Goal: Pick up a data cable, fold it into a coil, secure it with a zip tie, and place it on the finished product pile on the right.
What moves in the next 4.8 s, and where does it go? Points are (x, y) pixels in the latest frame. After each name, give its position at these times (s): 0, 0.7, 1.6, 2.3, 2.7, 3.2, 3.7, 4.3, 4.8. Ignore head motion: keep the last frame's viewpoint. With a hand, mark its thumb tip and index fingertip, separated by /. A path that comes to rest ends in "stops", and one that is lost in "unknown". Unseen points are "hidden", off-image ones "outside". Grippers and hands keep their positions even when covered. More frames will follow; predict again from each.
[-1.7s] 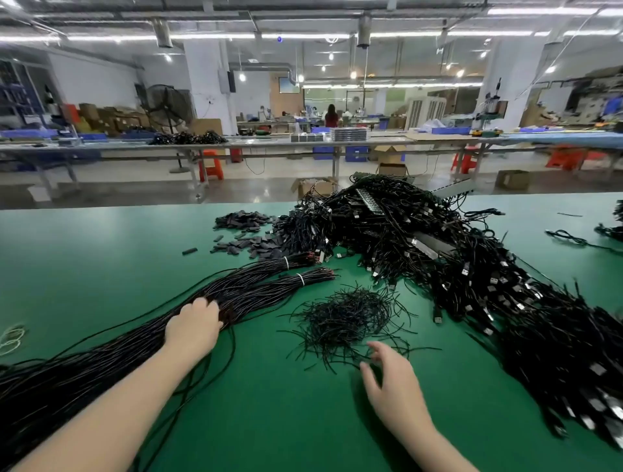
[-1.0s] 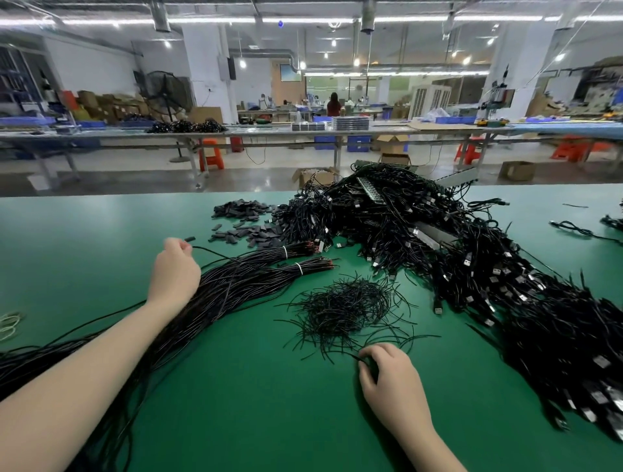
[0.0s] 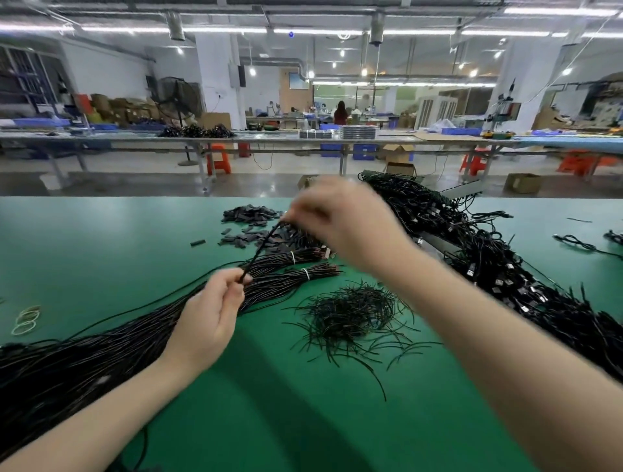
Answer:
black USB data cable: (248, 267) (369, 375) (368, 286) (395, 297) (350, 298) (342, 285) (365, 284) (382, 298) (380, 302)
left hand: (241, 290)/(254, 285) (290, 238)/(292, 252) (365, 248)/(397, 263) (398, 295)/(416, 324) (372, 253)/(393, 288) (349, 237)/(376, 261) (364, 248)/(393, 256) (392, 270)/(401, 294) (364, 277)/(359, 276)
right hand: (286, 208)/(286, 209) (439, 462)/(451, 457) (365, 294)/(359, 300) (405, 279)/(405, 314) (381, 316)/(409, 335) (365, 329)/(386, 357) (392, 292)/(389, 316) (371, 305)/(376, 315) (381, 311)/(372, 325)

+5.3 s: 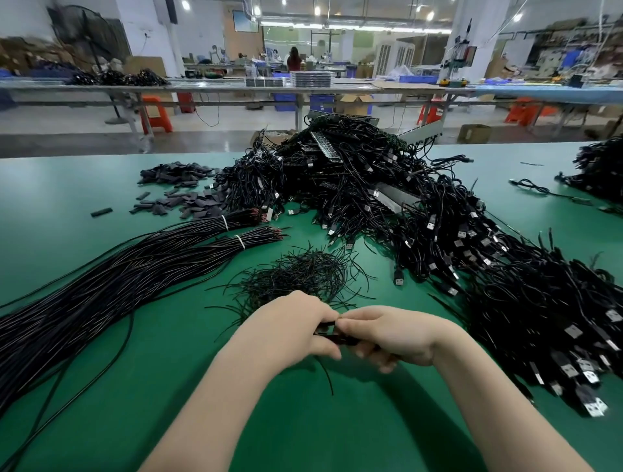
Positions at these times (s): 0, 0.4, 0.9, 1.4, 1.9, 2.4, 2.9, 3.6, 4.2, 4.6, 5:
black USB data cable: (331, 333) (298, 272) (287, 247) (286, 243) (305, 250) (309, 257) (374, 289) (309, 234) (312, 241) (321, 230) (309, 242)
thin black twist tie: hidden hidden (346, 314) (333, 296) (306, 263) (309, 267) (364, 287) (318, 237) (313, 247) (319, 243) hidden
left hand: (343, 354)/(338, 335) (294, 275)/(289, 291) (283, 249)/(272, 271) (286, 247)/(289, 268) (302, 256)/(294, 279) (309, 259)/(284, 285) (370, 297)/(363, 323) (299, 229)/(319, 257) (308, 232)/(315, 266) (311, 233)/(328, 248) (322, 243)/(328, 240)
right hand: (334, 320)/(338, 341) (363, 281)/(361, 280) (349, 305)/(352, 309) (338, 293)/(332, 291) (308, 261)/(309, 260) (311, 260)/(312, 264) (360, 270)/(368, 274) (309, 246)/(316, 243) (315, 245)/(321, 242) (321, 240)/(328, 246) (318, 250)/(326, 263)

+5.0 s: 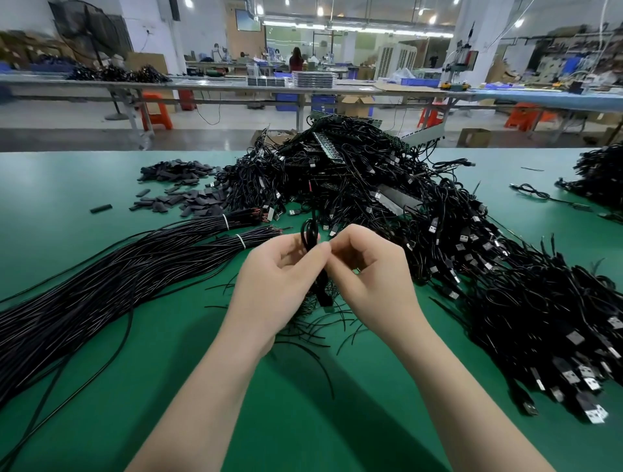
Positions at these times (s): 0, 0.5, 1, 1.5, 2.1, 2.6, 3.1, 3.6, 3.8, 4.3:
black USB data cable: (313, 243) (309, 255) (316, 243) (311, 235) (311, 239) (317, 259) (326, 279) (321, 281) (321, 286) (313, 275)
thin black twist tie: hidden hidden hidden (324, 238) (324, 244) (336, 256) hidden hidden hidden hidden
left hand: (326, 244)/(332, 242) (310, 228)/(319, 235) (326, 246)/(328, 228) (325, 241)/(331, 227) (320, 253)/(331, 236) (311, 262)/(338, 245) (298, 270)/(337, 259) (300, 263)/(330, 260) (305, 264)/(327, 263) (293, 249)/(318, 246)
right hand: (321, 251)/(329, 265) (313, 243)/(317, 252) (322, 241)/(320, 246) (328, 235)/(325, 240) (323, 242)/(325, 250) (329, 233)/(327, 262) (331, 270)/(326, 276) (325, 258)/(322, 272) (326, 262)/(319, 267) (315, 252)/(314, 257)

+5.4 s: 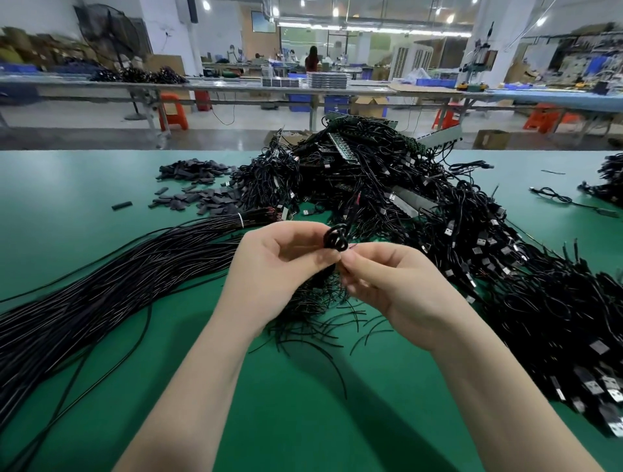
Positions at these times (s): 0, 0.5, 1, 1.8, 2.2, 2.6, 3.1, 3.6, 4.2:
black USB data cable: (336, 240) (324, 250) (335, 245) (337, 232) (327, 253) (332, 256) (336, 250) (373, 254) hidden
left hand: (341, 254)/(344, 228) (330, 236)/(338, 224) (340, 255)/(346, 230) (339, 246)/(341, 220) (342, 239)/(344, 228) (352, 232)/(352, 231) (341, 239)/(352, 234) (339, 244)/(350, 256) (272, 237)/(280, 221)
right hand: (342, 255)/(333, 260) (334, 247)/(332, 230) (342, 250)/(327, 252) (344, 234)/(326, 250) (345, 238)/(345, 243) (349, 251)/(339, 244) (344, 250)/(336, 225) (373, 247)/(374, 230) (563, 276)/(566, 266)

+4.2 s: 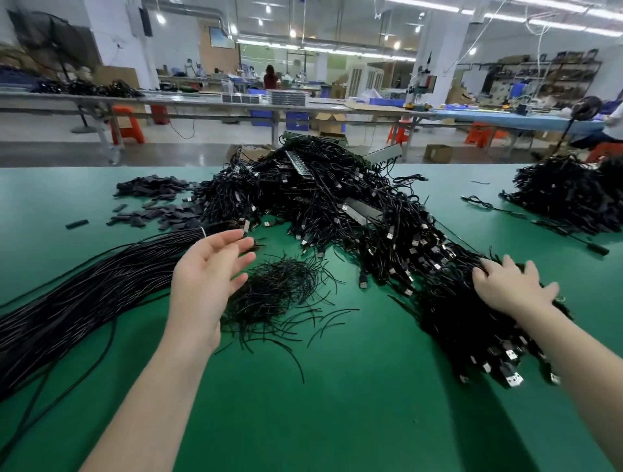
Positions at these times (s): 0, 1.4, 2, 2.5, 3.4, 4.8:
black USB data cable: hidden (131, 214) (184, 244) (235, 350) (215, 419) (296, 285)
left hand: (231, 246)/(238, 232) (112, 207)/(113, 209) (181, 246)/(178, 242) (226, 342)/(231, 337) (65, 418)/(38, 435) (207, 206)/(249, 194)
right hand: (474, 267)/(478, 259) (326, 303)/(322, 300) (209, 242)/(207, 229) (425, 210)/(431, 217) (226, 403)/(240, 387) (316, 304)/(322, 322)

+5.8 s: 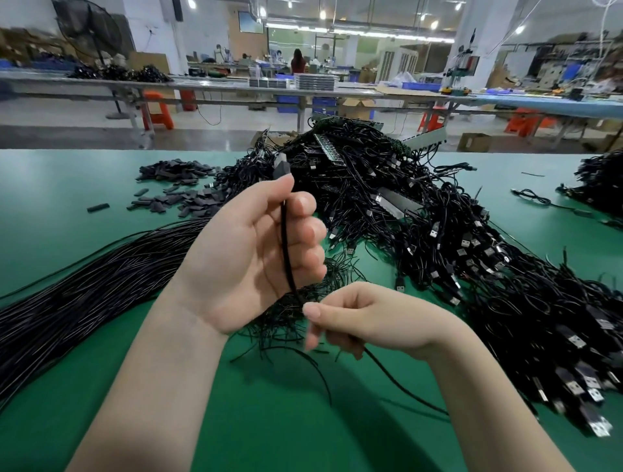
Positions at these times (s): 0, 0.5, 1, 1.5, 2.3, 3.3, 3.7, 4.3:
black USB data cable: (294, 290) (320, 233) (329, 242) (340, 269) (308, 242) (315, 262) (335, 248) (331, 319)
left hand: (298, 180)/(300, 216) (300, 186)/(338, 187) (306, 186)/(338, 196) (348, 261)/(362, 293) (298, 190)/(343, 196) (327, 225)/(338, 258) (310, 226)/(319, 239) (347, 345)/(350, 320)
right hand: (293, 307)/(308, 346) (329, 257)/(307, 274) (351, 265)/(318, 290) (357, 243)/(356, 280) (322, 260)/(316, 297) (300, 263)/(292, 270) (333, 260)/(336, 284) (331, 322)/(349, 345)

